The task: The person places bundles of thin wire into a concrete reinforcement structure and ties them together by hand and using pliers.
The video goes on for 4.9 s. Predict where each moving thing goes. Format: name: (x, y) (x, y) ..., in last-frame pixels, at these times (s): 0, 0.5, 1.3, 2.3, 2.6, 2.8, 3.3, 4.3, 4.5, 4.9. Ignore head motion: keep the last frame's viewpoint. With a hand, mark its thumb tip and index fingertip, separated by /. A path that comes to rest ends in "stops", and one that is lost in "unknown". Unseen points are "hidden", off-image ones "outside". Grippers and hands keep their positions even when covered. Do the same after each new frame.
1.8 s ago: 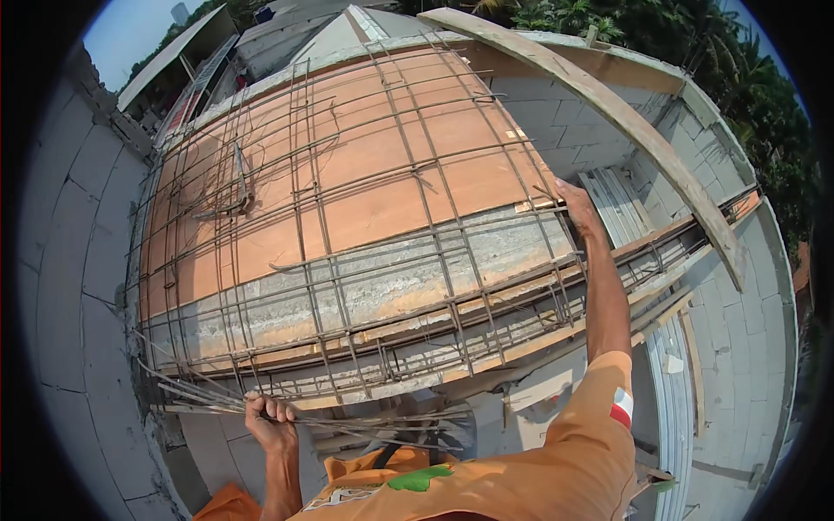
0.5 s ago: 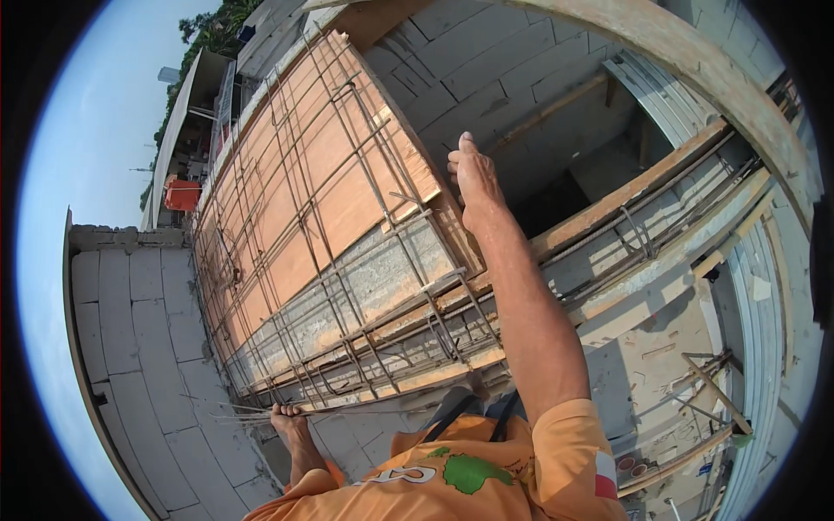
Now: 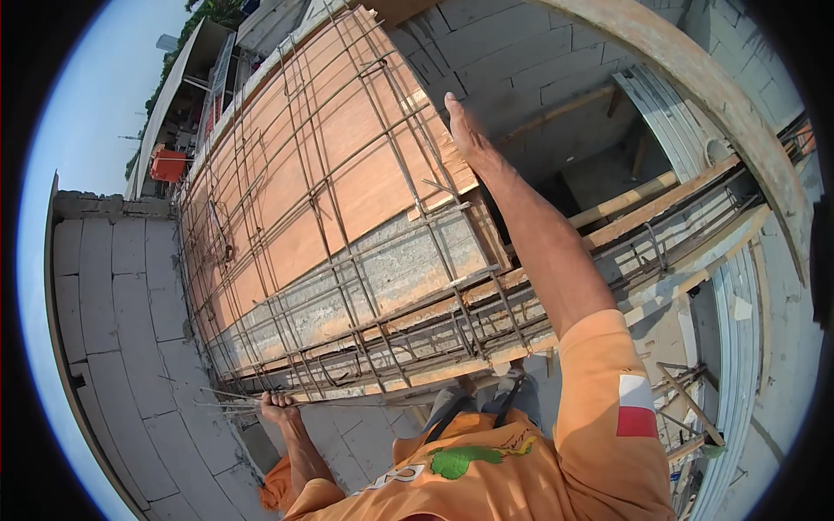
bundle of thin steel rods: (292, 405) (293, 405) (303, 408) (310, 401) (312, 401) (310, 405) (262, 430) (216, 277) (223, 244) (258, 230)
left hand: (265, 392)/(269, 401) (265, 393)/(266, 398) (266, 392)/(268, 399) (271, 390)/(269, 389) (273, 389)/(272, 387) (271, 393)/(269, 390) (207, 424)/(204, 419) (179, 297)/(179, 302) (198, 265)/(196, 270) (234, 252)/(233, 255)
right hand: (450, 88)/(444, 94) (440, 95)/(439, 100) (443, 95)/(443, 98) (474, 65)/(477, 71) (481, 100)/(490, 86) (478, 181)/(494, 152) (474, 250)/(475, 225) (480, 229)/(488, 204) (481, 233)/(489, 206) (486, 233)/(494, 208)

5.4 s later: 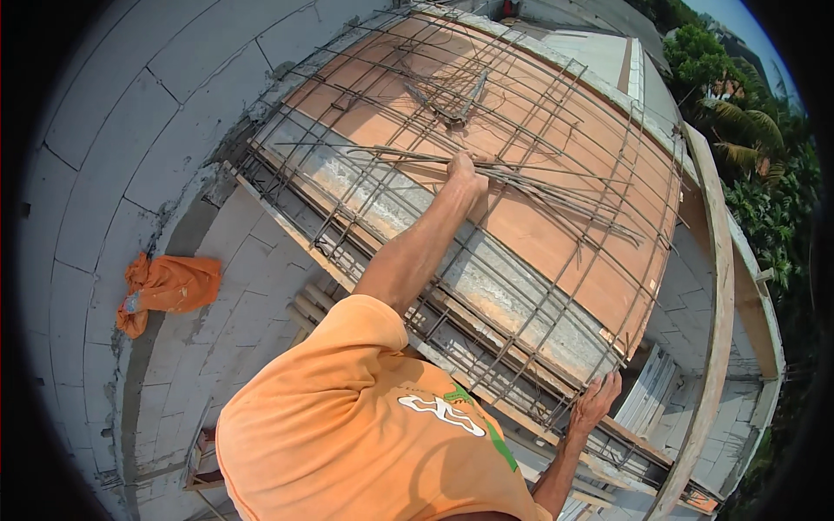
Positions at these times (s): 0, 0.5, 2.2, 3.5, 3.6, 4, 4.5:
piece of thin tie wire: hidden hidden (485, 85) (611, 114) (657, 141) (707, 253) (707, 400)
left hand: (465, 150)/(469, 149) (452, 147)/(456, 154) (483, 168)/(475, 140) (457, 98)/(453, 95) (458, 91)/(455, 83) (460, 117)/(471, 83) (544, 232)/(556, 195)
right hand: (599, 376)/(610, 371) (600, 382)/(612, 374) (509, 97)/(500, 82) (672, 134)/(674, 121) (698, 171)/(700, 156) (745, 308)/(749, 295) (706, 460)/(709, 450)

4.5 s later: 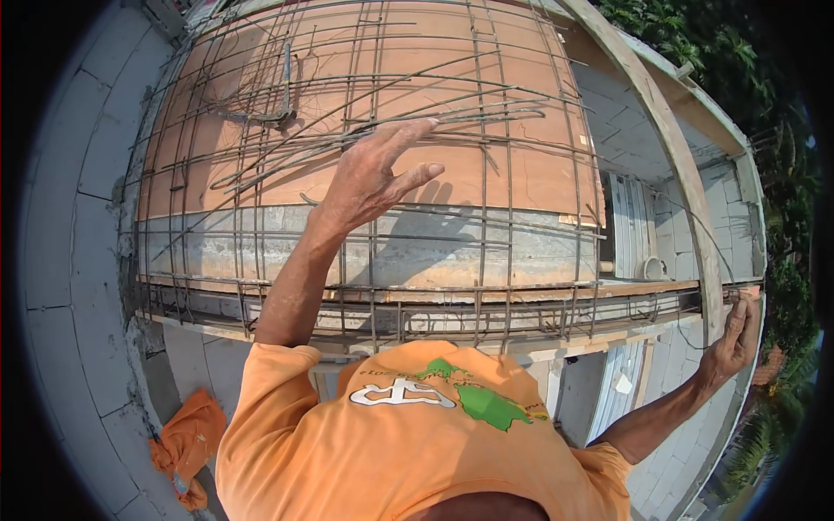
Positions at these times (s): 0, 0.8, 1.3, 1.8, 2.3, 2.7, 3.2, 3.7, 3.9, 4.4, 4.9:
piece of thin tie wire: (710, 241) (628, 350) (569, 351) (507, 319) (504, 299) (581, 282) (556, 267) (527, 276) stops
left hand: (441, 173)/(430, 123) (499, 310)/(503, 301) (510, 329)/(519, 321) (482, 312)/(490, 302) (486, 307)/(493, 295) (468, 233)/(469, 206) (418, 222)/(430, 213) (468, 249)/(462, 222) (452, 226)/(454, 219) (448, 242)/(448, 227) (442, 232)/(441, 223)
right hand: (740, 303)/(737, 290) (688, 390)/(685, 384) (604, 348)/(610, 331) (524, 330)/(526, 316) (514, 318)/(510, 297) (590, 303)/(590, 290) (570, 292)/(569, 280) (549, 302)/(550, 290) (545, 303)/(548, 289) (550, 302)/(552, 289) (543, 305)/(548, 289)

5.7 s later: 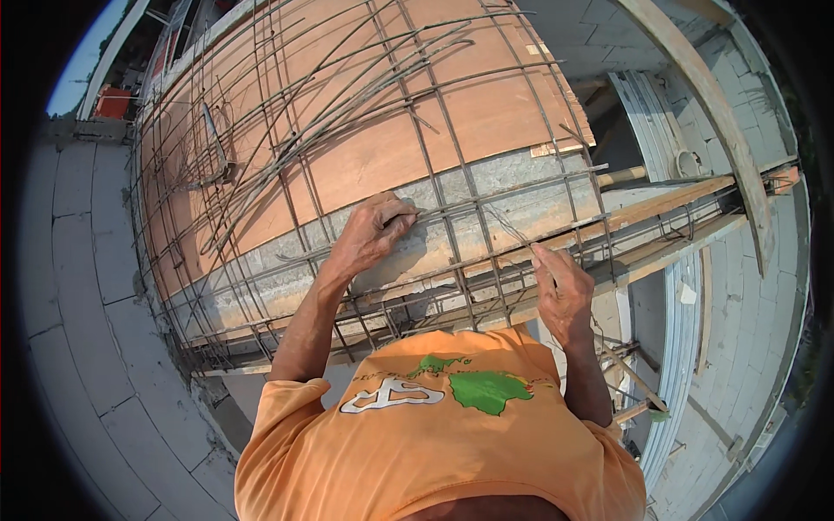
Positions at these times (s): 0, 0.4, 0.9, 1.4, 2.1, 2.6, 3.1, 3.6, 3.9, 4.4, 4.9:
piece of thin tie wire: (517, 234) (507, 243) (485, 228) (475, 221) (467, 220) (463, 217) (457, 214) (457, 215) (438, 205) (449, 205) (480, 217)
left hand: (413, 216)/(411, 209) (425, 224)/(424, 210) (416, 213)/(416, 201) (418, 206)/(430, 185) (421, 210)/(433, 198) (434, 203)/(428, 196) (424, 204)/(420, 199) (441, 220)/(445, 192) (423, 216)/(417, 183) (451, 222)/(441, 199) (458, 214)/(450, 199)
right hand: (540, 259)/(538, 243) (537, 268)/(532, 253) (509, 248)/(500, 229) (500, 242)/(491, 221) (486, 247)/(472, 223) (488, 246)/(474, 220) (481, 245)/(470, 218) (465, 222)/(455, 204) (447, 207)/(446, 203) (447, 199)/(453, 196) (496, 234)/(504, 225)

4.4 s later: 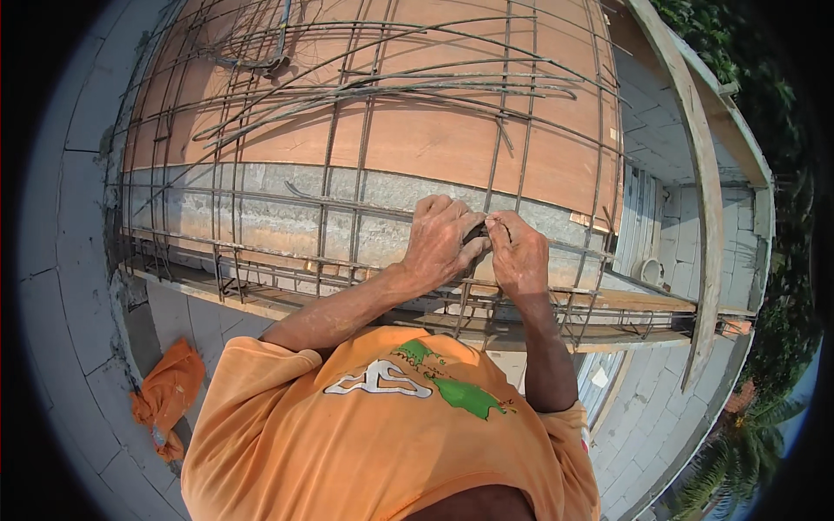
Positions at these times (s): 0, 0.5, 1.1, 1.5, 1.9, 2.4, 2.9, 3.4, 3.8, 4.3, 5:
piece of thin tie wire: (486, 223) (509, 247) (516, 228) (500, 239) (519, 212) (539, 225) hidden hidden hidden (533, 225) (517, 221)
blue-handled pliers: (270, 59) (270, 59) (270, 59) (270, 59) (270, 59) (270, 58) (263, 49) outside outside outside (733, 357)
left hand: (480, 238)/(482, 213) (487, 233)/(487, 216) (494, 231)/(491, 222) (495, 232)/(491, 224) (496, 227)/(494, 225) (504, 235)/(503, 237) (507, 233)/(506, 234) (504, 231)/(500, 228) (508, 226)/(505, 225) (502, 231)/(500, 232) (496, 228)/(491, 219)
right hand: (490, 217)/(491, 216) (520, 269)/(527, 264) (549, 227)/(550, 220) (511, 256)/(515, 255) (497, 155)/(509, 141) (309, 63)/(320, 48) (296, 42)/(311, 30) outside outside unknown

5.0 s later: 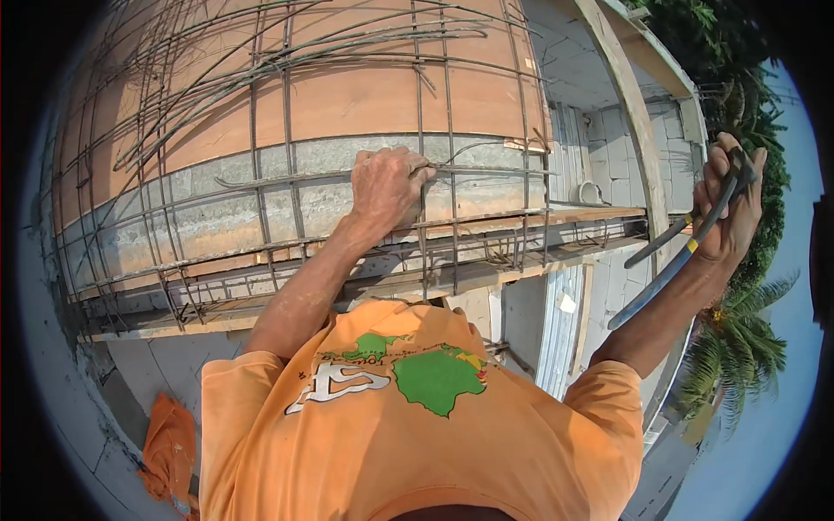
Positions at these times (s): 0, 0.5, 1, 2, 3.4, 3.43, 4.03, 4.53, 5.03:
piece of thin tie wire: (450, 159) (436, 154) (441, 160) (435, 165) (463, 158) (464, 158) (466, 155) (459, 156) (459, 156)
blue-handled pliers: (704, 221) (556, 293) (536, 307) (495, 181) (475, 174) (476, 173) (472, 179) (472, 181) (479, 176)
left hand: (432, 171)/(424, 164) (420, 171)/(411, 161) (425, 172)/(415, 164) (430, 171)/(420, 167) (427, 173)/(423, 166) (428, 173)/(423, 166) (426, 172)/(422, 169) (454, 218)/(461, 216) (438, 152)/(480, 157)
right hand: (755, 148)/(717, 132) (593, 244)/(555, 245) (546, 286)/(530, 283) (539, 219)/(534, 205) (524, 192)/(522, 171) (524, 191)/(524, 174) (508, 199)/(528, 202) (498, 192)/(513, 203) (495, 189)/(511, 201)

